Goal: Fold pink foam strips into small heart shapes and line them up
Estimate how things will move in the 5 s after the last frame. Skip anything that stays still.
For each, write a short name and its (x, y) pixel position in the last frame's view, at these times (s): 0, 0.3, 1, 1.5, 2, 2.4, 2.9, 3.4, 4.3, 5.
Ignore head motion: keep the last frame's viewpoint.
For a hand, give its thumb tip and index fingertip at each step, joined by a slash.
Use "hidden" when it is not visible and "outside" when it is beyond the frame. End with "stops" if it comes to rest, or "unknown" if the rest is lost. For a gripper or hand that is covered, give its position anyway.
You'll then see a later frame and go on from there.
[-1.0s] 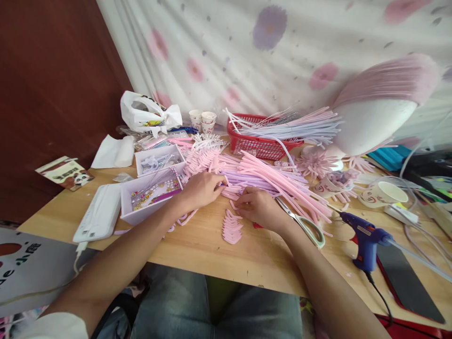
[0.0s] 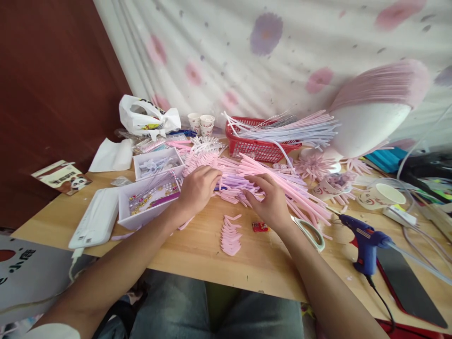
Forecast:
short pink strip: hidden (226, 184) (238, 193) (238, 199) (236, 205) (236, 207) (232, 214) (235, 220) (234, 224) (234, 224)
left hand: (219, 177)/(220, 179) (230, 184)/(231, 186) (238, 194)/(239, 194) (237, 200)/(239, 200) (230, 207)/(237, 209) (232, 208)/(237, 213) (227, 203)/(231, 208) (225, 206)/(234, 211) (222, 192)/(224, 192) (228, 188)/(228, 191)
right hand: (247, 190)/(243, 179) (243, 193)/(240, 179) (243, 194)/(242, 196) (242, 201)/(241, 203) (241, 208)/(237, 211) (240, 209)/(236, 213) (241, 213)/(234, 216) (247, 216)/(240, 222) (243, 205)/(240, 208) (241, 196)/(239, 189)

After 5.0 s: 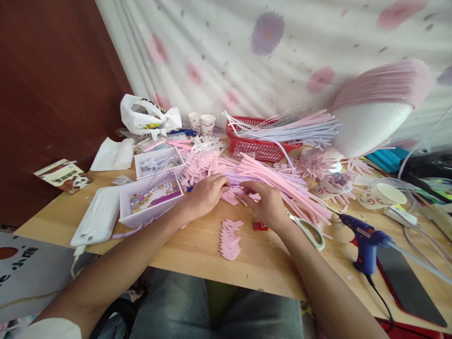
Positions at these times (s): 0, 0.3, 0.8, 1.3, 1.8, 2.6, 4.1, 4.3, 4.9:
short pink strip: (230, 187) (236, 192) (237, 195) (237, 200) (237, 200) (235, 213) (233, 219) stops
left hand: (228, 187)/(228, 190) (236, 196)/(238, 192) (236, 194)/(237, 194) (235, 199)/(237, 202) (232, 202)/(237, 201) (221, 202)/(229, 206) (236, 194)/(237, 191) (235, 194)/(236, 194) (236, 202)/(238, 203)
right hand: (241, 195)/(239, 188) (243, 193)/(240, 195) (243, 194)/(241, 197) (243, 204)/(239, 207) (243, 202)/(240, 204) (241, 214)/(235, 216) (243, 192)/(242, 194) (240, 196)/(241, 198) (242, 203)/(241, 206)

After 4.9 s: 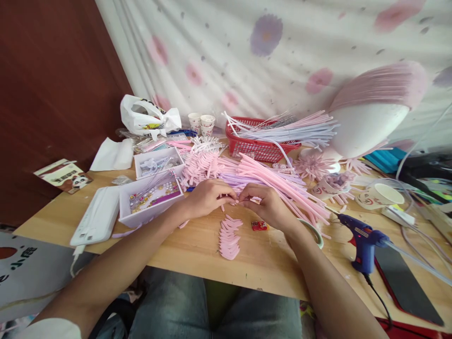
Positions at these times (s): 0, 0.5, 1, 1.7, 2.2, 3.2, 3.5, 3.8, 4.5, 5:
short pink strip: (237, 200) (236, 202) (235, 205) (234, 203) (230, 213) (232, 220) stops
short pink strip: hidden hidden hidden hidden hidden (234, 192) (233, 191) (237, 193) (237, 199) (235, 204)
left hand: (235, 202)/(237, 203) (233, 202)/(237, 204) (233, 203)/(237, 207) (232, 203)/(237, 204) (220, 204)/(224, 208) (227, 195)/(232, 193) (234, 197)/(237, 192) (236, 196)/(237, 195) (236, 200)/(237, 201) (228, 201)/(237, 199)
right hand: (241, 203)/(240, 205) (241, 205)/(238, 206) (243, 205)/(238, 209) (244, 205)/(238, 207) (243, 209)/(234, 211) (242, 200)/(241, 195) (239, 198)/(236, 200) (242, 195)/(241, 198) (244, 203)/(239, 206) (245, 207)/(238, 209)

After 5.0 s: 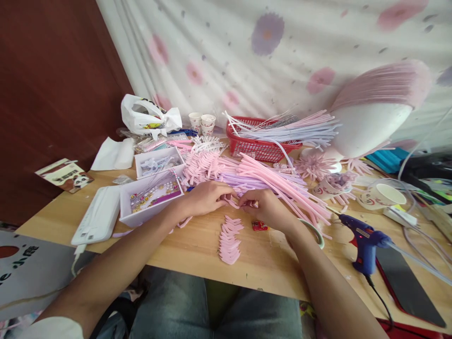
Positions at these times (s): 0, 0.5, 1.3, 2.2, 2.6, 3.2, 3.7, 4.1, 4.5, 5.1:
short pink strip: (235, 204) (232, 217) (233, 216) (233, 216) (233, 216) hidden hidden hidden hidden hidden
short pink strip: hidden hidden (235, 195) (237, 192) (238, 195) (235, 205) (232, 212) stops
short pink strip: hidden hidden hidden hidden hidden hidden hidden (225, 182) (236, 188) (238, 194)
left hand: (229, 201)/(238, 199) (222, 197)/(225, 197) (236, 200)/(239, 192) (234, 192)/(234, 193) (235, 194)/(236, 195) (215, 174)/(224, 174) (221, 184)/(215, 185) (225, 183)/(224, 185) (233, 191)/(237, 189) (236, 193)/(237, 196)
right hand: (245, 207)/(239, 209) (239, 216)/(235, 220) (241, 196)/(238, 199) (242, 194)/(243, 197) (244, 197)/(243, 201) (241, 204)/(238, 207) (238, 209)/(238, 217) (244, 192)/(240, 179) (243, 194)/(239, 194) (243, 195)/(242, 198)

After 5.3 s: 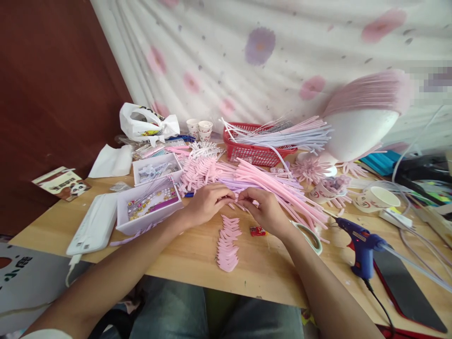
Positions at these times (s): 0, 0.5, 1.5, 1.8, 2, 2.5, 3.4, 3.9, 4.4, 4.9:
short pink strip: (236, 200) (233, 205) (231, 217) stops
short pink strip: hidden hidden hidden hidden hidden (232, 195) (238, 193) (236, 197) (235, 204) (235, 207)
left hand: (233, 200)/(235, 202) (231, 204)/(236, 206) (210, 197)/(210, 199) (212, 191)/(213, 194) (220, 190)/(220, 192) (229, 198)/(229, 189) (230, 193)/(234, 183) (234, 199)/(237, 198) (234, 206)/(236, 206) (233, 206)/(237, 206)
right hand: (241, 202)/(240, 205) (240, 208)/(235, 208) (236, 211)/(234, 218) (238, 202)/(236, 209) (240, 198)/(235, 191) (243, 195)/(238, 197) (242, 195)/(242, 194) (239, 199)/(239, 201) (242, 209)/(237, 210) (241, 207)/(237, 209)

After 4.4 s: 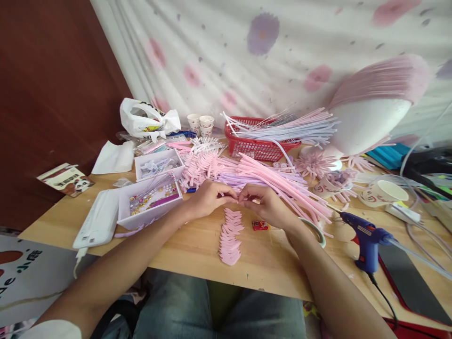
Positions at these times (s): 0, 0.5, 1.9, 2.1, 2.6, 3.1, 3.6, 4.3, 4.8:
short pink strip: (237, 199) (237, 201) (234, 211) (233, 214) (233, 214) (233, 214) (233, 214) hidden hidden
short pink strip: hidden hidden hidden (231, 191) (237, 191) (237, 195) (236, 202) (231, 214) (231, 216)
left hand: (236, 200)/(239, 201) (235, 200)/(239, 200) (219, 195)/(220, 197) (222, 191)/(225, 191) (234, 191)/(236, 192) (235, 194)/(236, 196) (232, 203)/(237, 203) (222, 194)/(223, 196) (235, 194)/(237, 193)
right hand: (244, 203)/(240, 204) (244, 202)/(240, 203) (243, 204)/(234, 205) (240, 194)/(238, 188) (241, 192)/(241, 195) (242, 195)/(241, 199) (243, 205)/(239, 207) (240, 213)/(233, 221) (239, 194)/(237, 193)

